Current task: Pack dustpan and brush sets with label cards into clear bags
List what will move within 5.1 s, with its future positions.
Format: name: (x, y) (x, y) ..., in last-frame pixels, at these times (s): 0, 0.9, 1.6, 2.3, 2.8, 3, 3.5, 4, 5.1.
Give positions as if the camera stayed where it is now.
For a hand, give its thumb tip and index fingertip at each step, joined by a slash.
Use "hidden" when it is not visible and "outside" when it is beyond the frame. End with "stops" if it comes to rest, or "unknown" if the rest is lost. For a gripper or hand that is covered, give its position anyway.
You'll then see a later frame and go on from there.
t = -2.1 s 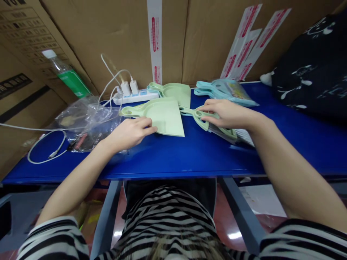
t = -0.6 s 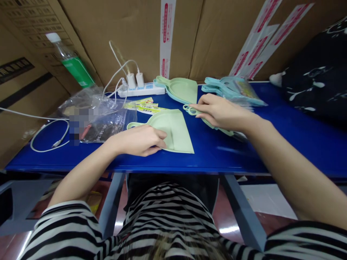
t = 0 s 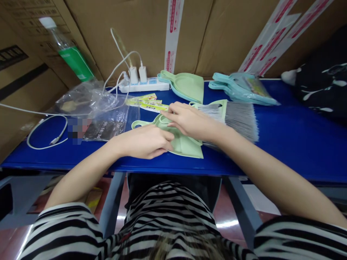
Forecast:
light green dustpan: (182, 142) (188, 148) (183, 144) (181, 141) (180, 140) (180, 140) (180, 141) (180, 140) (172, 130)
green brush with gray bristles: (194, 132) (188, 145) (184, 143) (179, 140) (178, 138) (178, 138) (178, 137) (177, 137) (170, 130)
left hand: (164, 149)/(163, 156) (170, 151)/(174, 156) (146, 123)/(148, 126) (144, 120)/(148, 125) (148, 121)/(145, 128) (149, 122)/(147, 129) (151, 124)/(149, 129) (150, 126)/(147, 130) (141, 122)/(142, 128)
right hand: (165, 124)/(157, 118) (159, 134)/(151, 129) (161, 130)/(155, 126) (166, 135)/(156, 128) (166, 140)/(154, 128) (167, 144)/(153, 128) (168, 144)/(152, 126) unknown

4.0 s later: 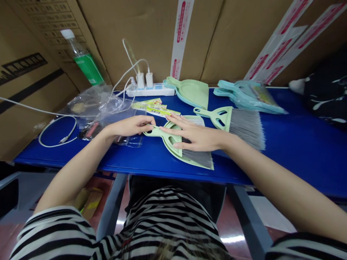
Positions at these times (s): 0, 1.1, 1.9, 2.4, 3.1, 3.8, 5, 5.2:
light green dustpan: (184, 144) (176, 134) (172, 125) (171, 125) (171, 124) (172, 124) (173, 126) (176, 129)
green brush with gray bristles: (182, 141) (175, 133) (169, 125) (169, 127) (168, 124) (169, 124) (171, 126) (174, 128)
yellow and white label card: (163, 111) (159, 110) (171, 92) (186, 115) (183, 121) (184, 124) (185, 126) (187, 128)
left hand: (155, 129)/(152, 133) (147, 124)/(147, 130) (141, 118)/(146, 121) (141, 118)/(147, 119) (142, 118)/(147, 120) (141, 118)/(147, 120) (144, 117)/(148, 119) (145, 116)/(148, 120)

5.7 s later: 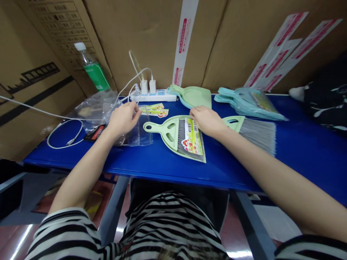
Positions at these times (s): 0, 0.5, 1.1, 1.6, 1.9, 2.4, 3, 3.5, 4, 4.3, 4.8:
clear plastic bag: (134, 134) (134, 139) (139, 139) (139, 140) (139, 139) (139, 140) (139, 140) (139, 139) (138, 135) stops
left hand: (140, 113)/(139, 113) (137, 123)/(140, 118) (149, 122)/(151, 121) (149, 122)/(152, 122) (149, 122)/(151, 121) (149, 123)/(152, 122) (151, 121)/(154, 122) (150, 120)/(152, 120) (136, 112)/(139, 110) (136, 113)/(140, 110) (132, 112)/(133, 108)
right hand: (192, 116)/(188, 118) (197, 119)/(189, 119) stops

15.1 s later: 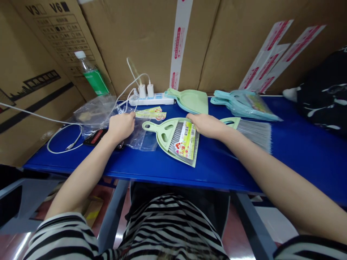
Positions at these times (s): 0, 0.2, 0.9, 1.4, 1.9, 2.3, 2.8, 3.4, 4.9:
clear plastic bag: (136, 134) (136, 134) (136, 134) (135, 134) (135, 134) (136, 135) (136, 135) (136, 135) (136, 146)
left hand: (132, 121)/(131, 119) (132, 120)/(131, 119) (132, 121)/(131, 119) (131, 120)/(131, 118) (131, 120)/(132, 119) (132, 121)/(132, 120) (131, 121)/(131, 119) (132, 120)/(132, 119) (156, 132)/(154, 137)

